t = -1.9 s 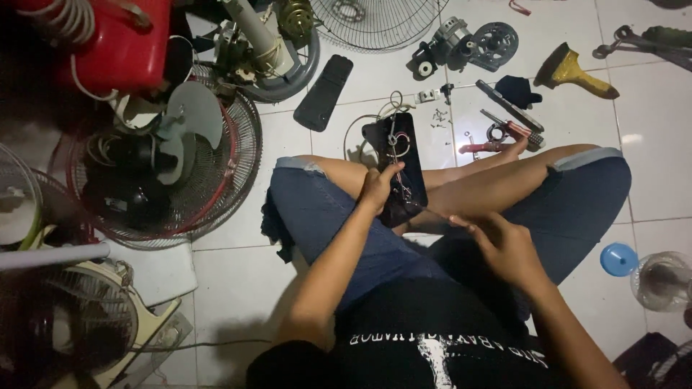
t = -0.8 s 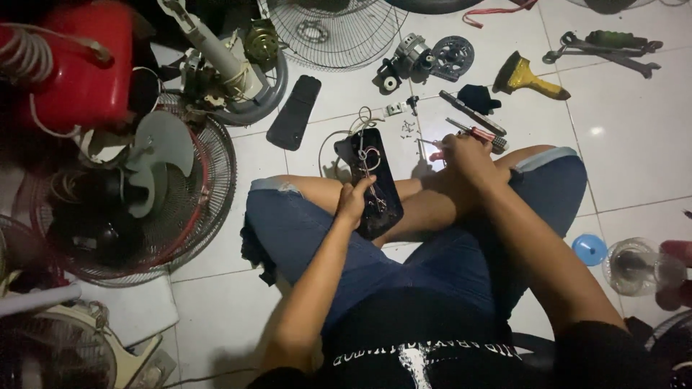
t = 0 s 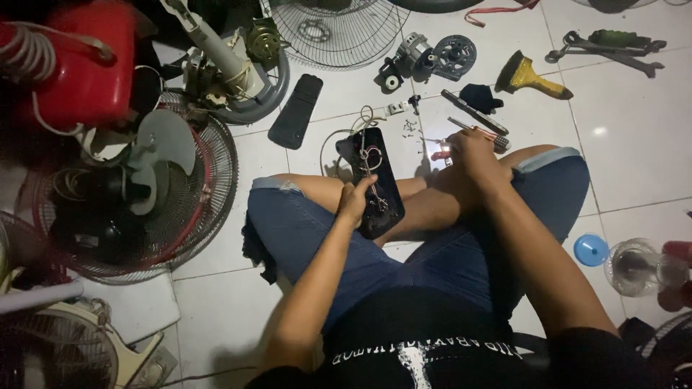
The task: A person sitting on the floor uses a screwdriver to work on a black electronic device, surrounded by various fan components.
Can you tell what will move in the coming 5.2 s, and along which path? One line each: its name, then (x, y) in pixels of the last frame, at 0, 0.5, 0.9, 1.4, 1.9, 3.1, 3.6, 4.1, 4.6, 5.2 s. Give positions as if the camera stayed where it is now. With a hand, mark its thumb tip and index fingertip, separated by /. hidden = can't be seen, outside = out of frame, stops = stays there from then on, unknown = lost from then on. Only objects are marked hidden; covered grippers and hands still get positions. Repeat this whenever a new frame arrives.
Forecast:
orange-handled screwdriver: (446, 143) (445, 139) (446, 140) (453, 177) (421, 198) (413, 162) (416, 163) (415, 163) (421, 159) (424, 147)
left hand: (388, 174)/(373, 185) (388, 174)/(375, 186) (388, 173)/(376, 185) (387, 165)/(373, 178) (363, 166)/(372, 169) (380, 172)/(379, 184) (377, 176)/(379, 188) (380, 173)/(377, 188) (393, 189)/(386, 195) (389, 199)/(384, 198)
right hand: (454, 151)/(449, 143) (452, 150)/(446, 142) (454, 148)/(449, 139) (461, 175)/(459, 176) (428, 215)/(422, 213) (423, 182)/(426, 167) (428, 183)/(431, 166) (425, 185)/(425, 164) (443, 169)/(440, 154) (454, 148)/(450, 140)

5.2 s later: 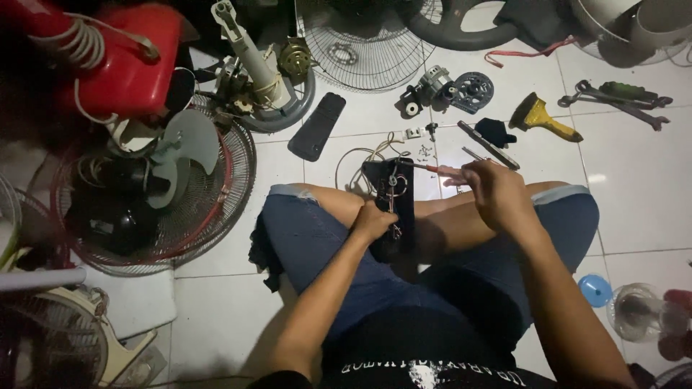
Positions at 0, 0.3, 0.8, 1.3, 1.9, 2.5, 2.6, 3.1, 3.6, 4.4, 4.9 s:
orange-handled screwdriver: (441, 171) (439, 169) (441, 171) (437, 172) (443, 174) (444, 172) (444, 172) (446, 169) (447, 175) (486, 142) (423, 143)
right hand: (470, 174)/(466, 167) (459, 179)/(459, 159) (462, 174)/(464, 156) (459, 183)/(454, 165) (462, 171)/(465, 153) (457, 177)/(465, 150) (467, 166)/(468, 156) (463, 180)/(468, 150) (466, 182)/(466, 173) (481, 169)/(466, 165) (401, 171)/(416, 158)

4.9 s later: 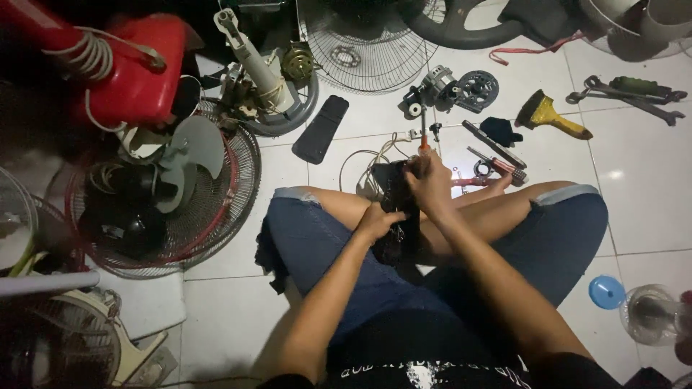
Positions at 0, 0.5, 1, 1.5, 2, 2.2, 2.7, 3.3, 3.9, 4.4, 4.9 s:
black plastic switch housing: (398, 211) (397, 210) (396, 211) (398, 210) (399, 203) (395, 200) stops
orange-handled screwdriver: (424, 143) (442, 139) (467, 132) (461, 142) (484, 144) (440, 181) (409, 188) (433, 190) (402, 197) (408, 193) (401, 200)
left hand: (409, 217)/(400, 217) (410, 215)/(399, 216) (405, 215)/(399, 211) (405, 216)/(400, 212) (406, 197)/(395, 207) (390, 176)/(388, 187) (388, 178)/(385, 188) (372, 176)/(387, 180) (387, 179)/(381, 181) (378, 175)/(382, 178) (375, 178)/(382, 183)
right hand: (403, 171)/(418, 157) (415, 168)/(429, 158) (448, 156)/(457, 151) (447, 166)/(453, 163) (446, 168)/(459, 171) (413, 210)/(429, 206) (392, 218)/(409, 211) (398, 223)/(413, 216) (398, 237)/(406, 214) (404, 228)/(414, 214) (398, 237)/(410, 215)

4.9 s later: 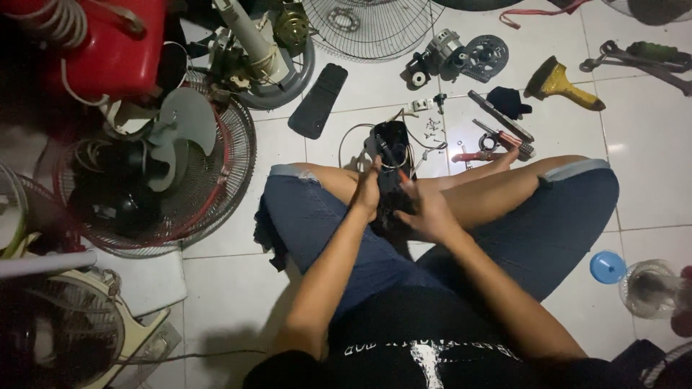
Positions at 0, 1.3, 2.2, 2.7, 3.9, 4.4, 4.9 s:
black plastic switch housing: (394, 176) (404, 165) (404, 172) (410, 178) (404, 183) stops
orange-handled screwdriver: (402, 176) (430, 165) (419, 171) (431, 161) (423, 165) stops
left hand: (375, 153)/(382, 158) (402, 154)/(395, 168) (391, 167)/(398, 177) (398, 179)/(399, 173) (386, 195)/(390, 189) (388, 194)/(391, 190) (391, 195)/(393, 196)
right hand: (399, 215)/(411, 192) (399, 199)/(423, 184) (403, 200)/(418, 183) (410, 192)/(425, 169) (402, 204)/(410, 185) (404, 205)/(412, 175) (404, 204)/(413, 179)

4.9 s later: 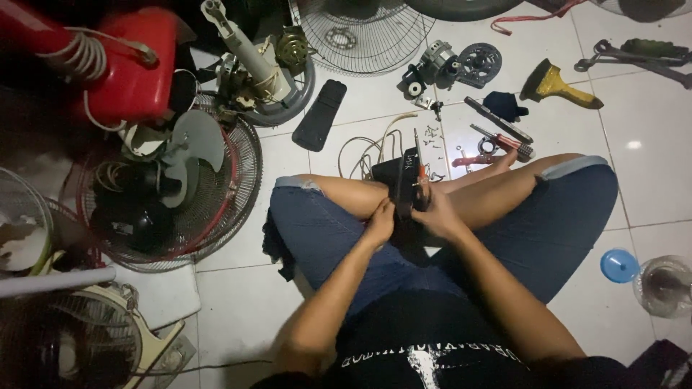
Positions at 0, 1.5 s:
left hand: (395, 205)/(398, 206) (349, 165)/(352, 158)

